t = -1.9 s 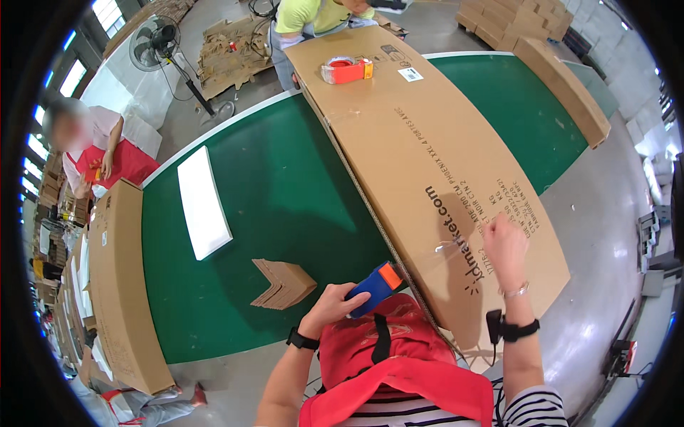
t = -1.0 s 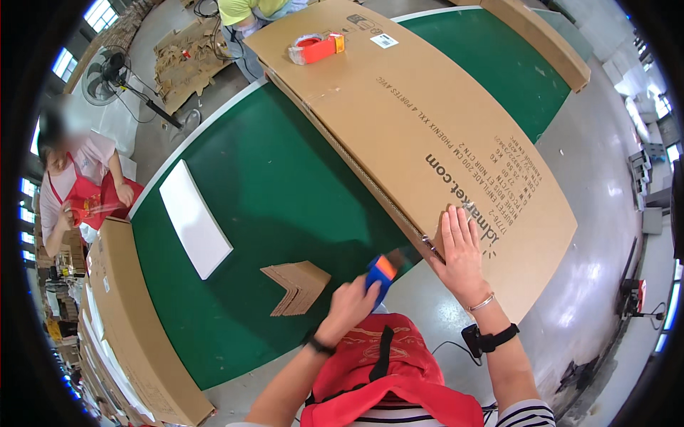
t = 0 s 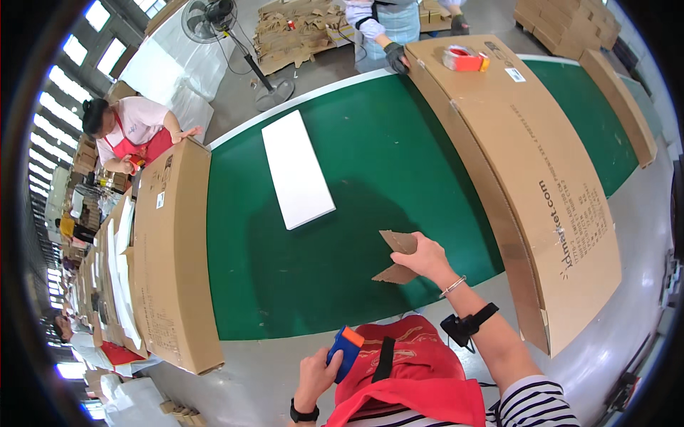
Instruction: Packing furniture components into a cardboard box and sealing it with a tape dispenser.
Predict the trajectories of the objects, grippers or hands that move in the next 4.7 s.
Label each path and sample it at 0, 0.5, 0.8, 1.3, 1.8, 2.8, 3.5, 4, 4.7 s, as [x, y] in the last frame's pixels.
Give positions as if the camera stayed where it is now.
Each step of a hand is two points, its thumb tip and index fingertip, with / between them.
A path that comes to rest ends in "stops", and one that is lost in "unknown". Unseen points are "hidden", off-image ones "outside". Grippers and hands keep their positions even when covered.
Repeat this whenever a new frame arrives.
blue and orange tape dispenser: [344, 351] [316, 352] [329, 323] [505, 178] [469, 190] [449, 216] [455, 215] stops
stack of cardboard corner protectors: [401, 258] [291, 257] [320, 251] stops
large printed cardboard box: [524, 165] [524, 165] [524, 165] [524, 165] [524, 165] [524, 165] [526, 185] [516, 194] [549, 196]
left hand: [342, 355]/[334, 353] [315, 362]/[311, 352] [316, 328]/[322, 329] [503, 179]/[494, 184] [462, 177]/[457, 187] [455, 254]/[456, 241] [506, 269]/[521, 280] [495, 283]/[495, 279] [523, 291]/[520, 282]
right hand: [394, 258]/[412, 237] [289, 255]/[305, 241] [393, 211]/[415, 196] [499, 210]/[529, 189] [500, 214]/[533, 192] [503, 203]/[527, 180] [542, 350]/[562, 334] [606, 271]/[606, 267] [587, 289]/[571, 287]

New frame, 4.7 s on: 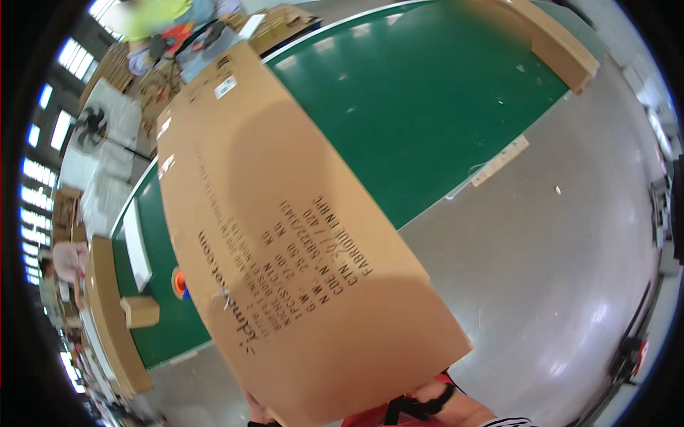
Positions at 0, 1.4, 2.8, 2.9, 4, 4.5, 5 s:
blue and orange tape dispenser: [181, 284] [181, 284] [375, 369] [395, 354] [395, 402] [284, 402] [327, 358]
large printed cardboard box: [278, 235] [254, 201] stops
left hand: [233, 360]/[252, 346] [289, 335]/[294, 313] [375, 395]/[369, 361] [415, 381]/[404, 352] [397, 399]/[404, 392] [287, 409]/[295, 401] [329, 359]/[341, 359]
right hand: [425, 348]/[398, 341] [389, 331]/[350, 289] [430, 287]/[394, 249] [430, 286]/[399, 241] [379, 328]/[339, 287] [321, 346]/[276, 309] [326, 347]/[278, 311]

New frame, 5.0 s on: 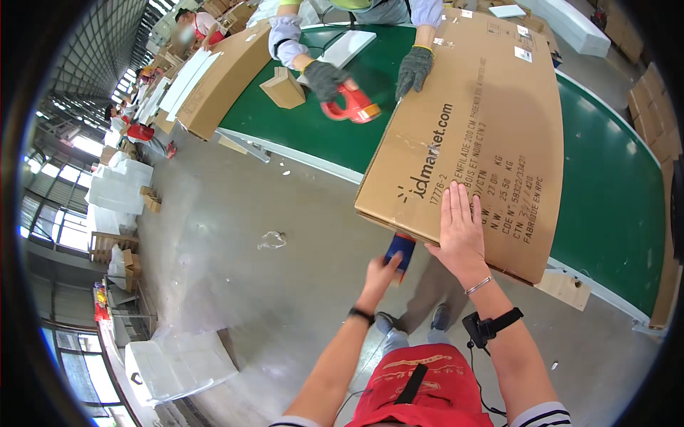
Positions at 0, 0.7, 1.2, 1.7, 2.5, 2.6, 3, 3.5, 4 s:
blue and orange tape dispenser: [400, 253] [338, 223] [324, 245] [371, 217] [322, 288] [348, 300] [497, 339] [535, 303] [533, 330]
left hand: [398, 254]/[396, 265] [317, 236]/[326, 233] [308, 256]/[316, 254] [375, 226]/[367, 227] [322, 290]/[319, 296] [345, 307]/[342, 311] [492, 350]/[485, 347] [540, 321]/[534, 318] [534, 350]/[531, 346]
right hand: [431, 242]/[449, 191] [398, 223]/[403, 185] [402, 220]/[378, 193] [383, 221]/[372, 193] [377, 265]/[369, 251] [472, 254]/[469, 234] [538, 252]/[544, 215] [526, 246]/[526, 206] [529, 270]/[533, 204]

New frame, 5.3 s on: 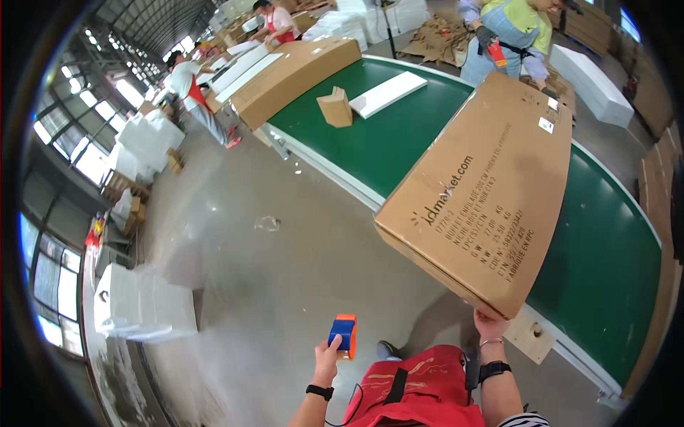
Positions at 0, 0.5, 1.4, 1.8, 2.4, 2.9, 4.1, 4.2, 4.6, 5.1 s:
blue and orange tape dispenser: [342, 336] [371, 216] [381, 178] [315, 261] [321, 301] [385, 311] [544, 334] [542, 318] [561, 290] [515, 323]
left hand: [341, 337]/[345, 341] [352, 232]/[359, 232] [400, 152]/[401, 155] [450, 136]/[451, 137] [455, 141]/[454, 141] [401, 189]/[410, 193] [449, 277]/[419, 256] [501, 321]/[492, 280] [515, 302]/[519, 265] [477, 338]/[472, 333]
right hand: [507, 304]/[495, 299] [402, 276]/[391, 277] [362, 182]/[379, 192] [297, 260]/[317, 267] [307, 298]/[322, 303] [366, 315]/[383, 318] [535, 350]/[547, 343] [534, 334]/[545, 327] [565, 291]/[566, 296] [530, 321]/[518, 314]

